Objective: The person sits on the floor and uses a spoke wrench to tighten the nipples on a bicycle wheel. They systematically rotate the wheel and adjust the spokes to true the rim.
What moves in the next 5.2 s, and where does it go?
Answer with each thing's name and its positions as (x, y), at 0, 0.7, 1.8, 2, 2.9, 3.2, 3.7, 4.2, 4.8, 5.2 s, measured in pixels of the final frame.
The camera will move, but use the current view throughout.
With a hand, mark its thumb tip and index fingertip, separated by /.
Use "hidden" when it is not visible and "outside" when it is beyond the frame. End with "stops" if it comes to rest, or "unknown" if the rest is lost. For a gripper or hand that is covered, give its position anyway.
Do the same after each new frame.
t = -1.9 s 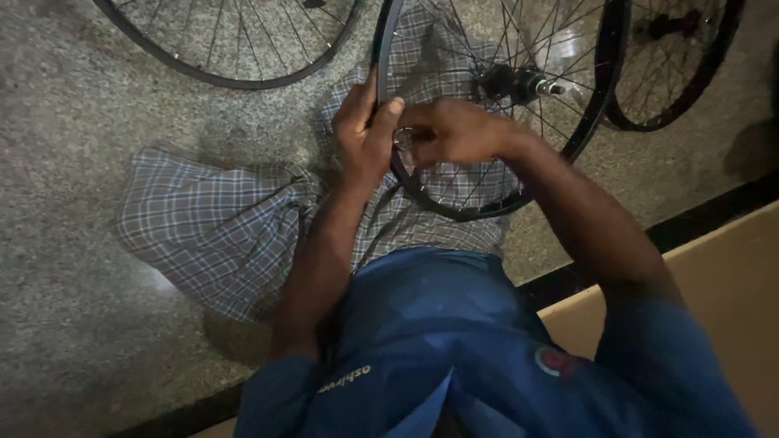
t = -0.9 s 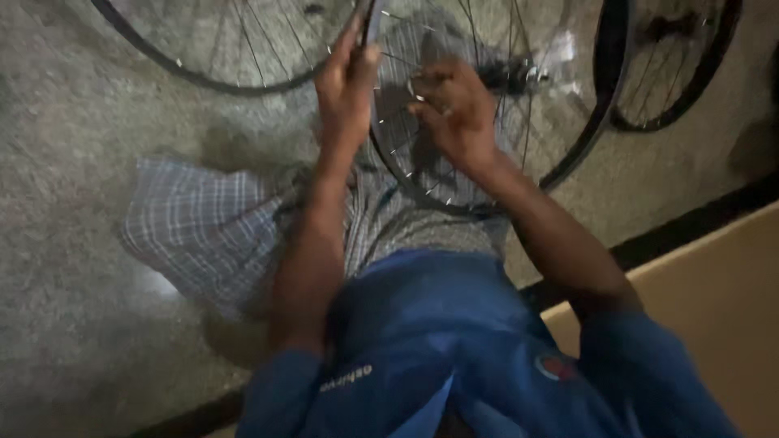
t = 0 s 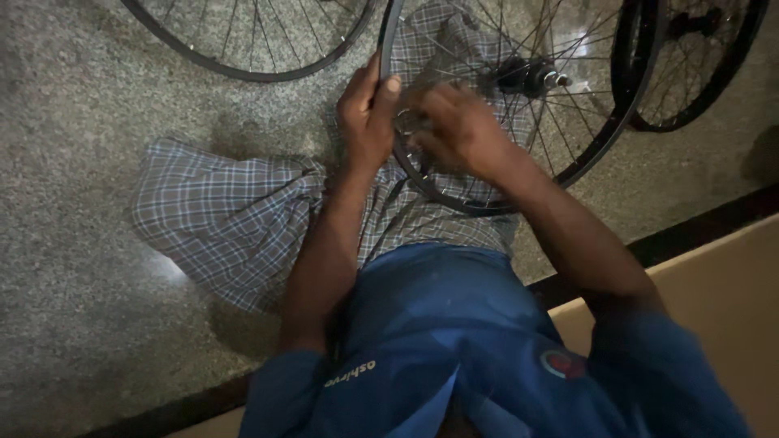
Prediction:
left hand: (394, 79)/(384, 46) (401, 87)/(391, 51) (411, 90)/(398, 53) (406, 87)/(396, 52) (406, 87)/(394, 53) (400, 88)/(389, 53) (405, 93)/(393, 59) (402, 88)/(388, 53) (406, 89)/(394, 54) (398, 84)/(393, 54)
right hand: (416, 141)/(414, 110) (427, 150)/(424, 130) (429, 146)/(422, 122) (423, 155)/(425, 139) (416, 132)/(420, 118) (425, 157)/(419, 140) (434, 154)/(425, 132) (435, 138)/(432, 123) (434, 149)/(422, 118) (427, 143)/(424, 131)

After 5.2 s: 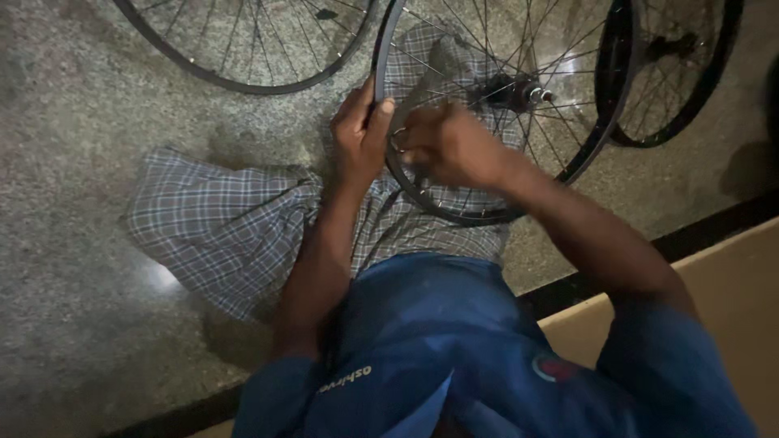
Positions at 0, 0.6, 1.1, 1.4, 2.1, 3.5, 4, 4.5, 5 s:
ring-shaped metal spoke wrench: (400, 141) (401, 143) (401, 145) hidden hidden (390, 137) (391, 125) (383, 131) hidden
left hand: (387, 102)/(382, 75) (378, 103)/(374, 75) (384, 104)/(378, 76) (381, 106)/(373, 77) (373, 102)/(366, 78) (378, 106)/(369, 82) (378, 106)/(369, 82) (370, 109)/(365, 85) (371, 111)/(360, 87)
right hand: (416, 158)/(412, 147) (401, 160)/(396, 148) (409, 166)/(409, 146) (400, 155)/(397, 145) (409, 130)/(401, 119) (393, 141)/(392, 121) (402, 152)/(392, 130) (391, 143)/(390, 124) (392, 136)/(384, 113)

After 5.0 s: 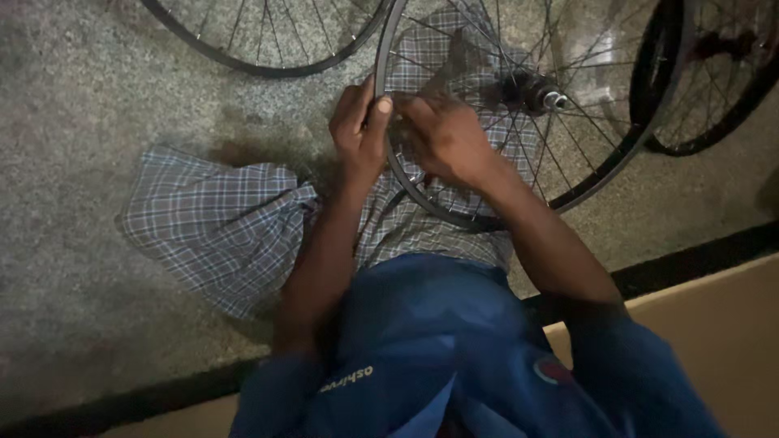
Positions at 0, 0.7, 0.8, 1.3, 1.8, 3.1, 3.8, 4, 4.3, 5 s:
black spoked bicycle wheel: (528, 92) (520, 78) (521, 81) (527, 82) (520, 79) (528, 87) (526, 92) (528, 92) (526, 89) (523, 83)
ring-shaped metal spoke wrench: hidden hidden hidden (396, 114) hidden (400, 116) (397, 128) (398, 124) (401, 117) (424, 143)
right hand: (406, 129)/(399, 104) (390, 121)/(394, 108) (395, 121)/(396, 103) (402, 118)/(392, 87) (400, 112)/(396, 89) (412, 143)/(409, 127) (403, 132)/(396, 109) (395, 121)/(405, 117) (396, 140)/(398, 118) (423, 160)/(430, 147)

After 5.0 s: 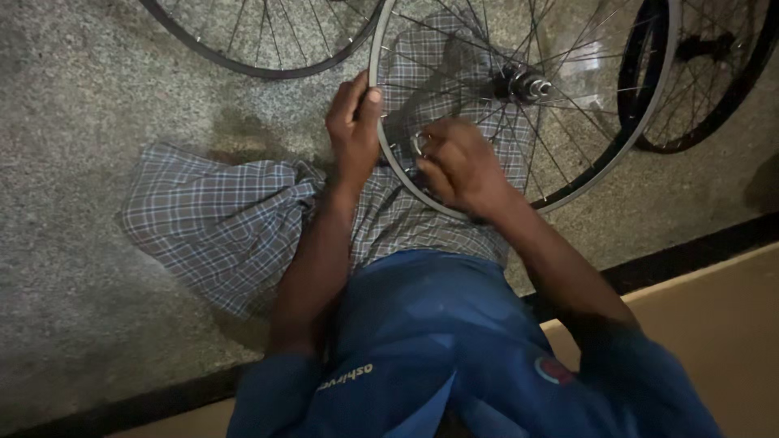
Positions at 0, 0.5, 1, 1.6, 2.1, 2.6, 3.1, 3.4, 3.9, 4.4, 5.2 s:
ring-shaped metal spoke wrench: (421, 145) (408, 123) (393, 129) (404, 139) (398, 139) (396, 142) (396, 143) (401, 135) (401, 139) (400, 143) (390, 138)
left hand: (375, 93)/(374, 72) (374, 80)/(370, 54) (384, 87)/(376, 54) (391, 95)/(379, 66) (382, 93)/(371, 62) (385, 92)/(374, 64) (387, 93)/(378, 62) (390, 90)/(380, 61) (388, 94)/(378, 66) (389, 94)/(382, 65) (361, 94)/(361, 68)
right hand: (421, 162)/(428, 149) (408, 145)/(411, 130) (405, 131)/(412, 126) (415, 161)/(408, 129) (406, 158)/(397, 126) (409, 154)/(395, 133) (401, 139)/(401, 127) (410, 153)/(402, 125) (410, 152)/(411, 128) (406, 153)/(405, 134) (398, 132)/(391, 118)

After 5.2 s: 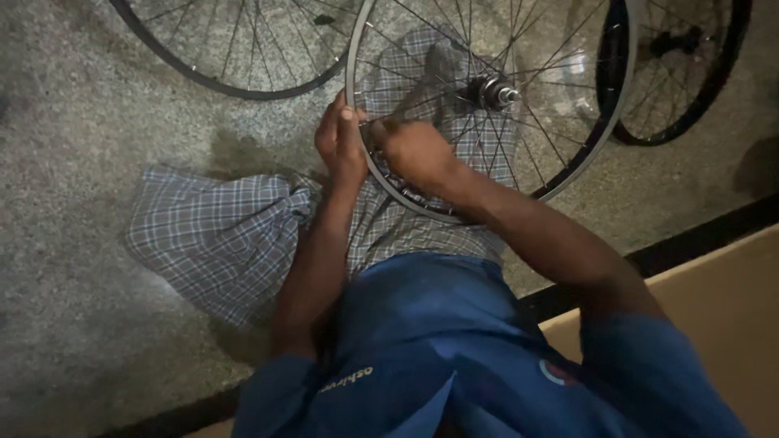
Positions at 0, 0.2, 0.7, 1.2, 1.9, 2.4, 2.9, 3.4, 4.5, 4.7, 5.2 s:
ring-shaped metal spoke wrench: (376, 148) (378, 152) (383, 150) hidden hidden hidden (380, 105) (377, 97) (396, 72) (393, 93) (386, 144)
left hand: (346, 109)/(345, 86) (349, 108)/(347, 85) (356, 107)/(358, 84) (356, 104)/(355, 80) (366, 104)/(362, 80) (364, 106)/(359, 83) (373, 107)/(362, 84) (367, 105)/(360, 83) (372, 106)/(359, 79) (354, 96)/(347, 71) (355, 106)/(362, 82)
right hand: (384, 142)/(376, 130) (385, 158)/(381, 144) (387, 148)/(386, 137) (407, 121)/(406, 114) (385, 134)/(383, 124) (395, 111)/(388, 99) (381, 116)/(385, 103) (378, 99)/(382, 88) (395, 78)/(404, 70) (409, 137)/(410, 127) (398, 163)/(388, 151)

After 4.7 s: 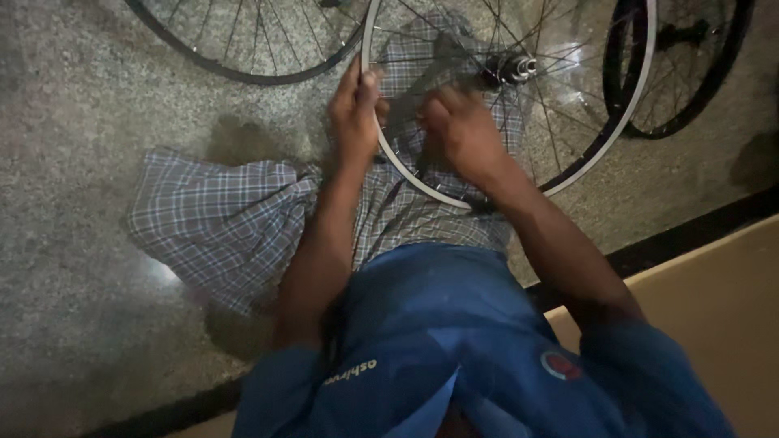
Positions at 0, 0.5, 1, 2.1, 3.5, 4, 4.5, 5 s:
black spoked bicycle wheel: (509, 67) (514, 74) (516, 75) (517, 82) (518, 75) (525, 70) (523, 69) (521, 78)
ring-shaped metal spoke wrench: (410, 77) (400, 129) (403, 133) (414, 134) (416, 129) (408, 127) (416, 124) (419, 135)
left hand: (368, 79)/(361, 53) (369, 89)/(376, 65) (378, 89)/(378, 62) (400, 85)/(383, 50) (405, 82)/(387, 47) (400, 80)/(386, 50) (403, 81)/(387, 49) (410, 83)/(396, 49)
right hand: (423, 123)/(425, 114) (411, 150)/(402, 137) (403, 126)/(406, 114) (424, 158)/(414, 129) (419, 150)/(413, 117) (412, 119)/(413, 113) (428, 151)/(426, 136) (428, 146)/(420, 128)

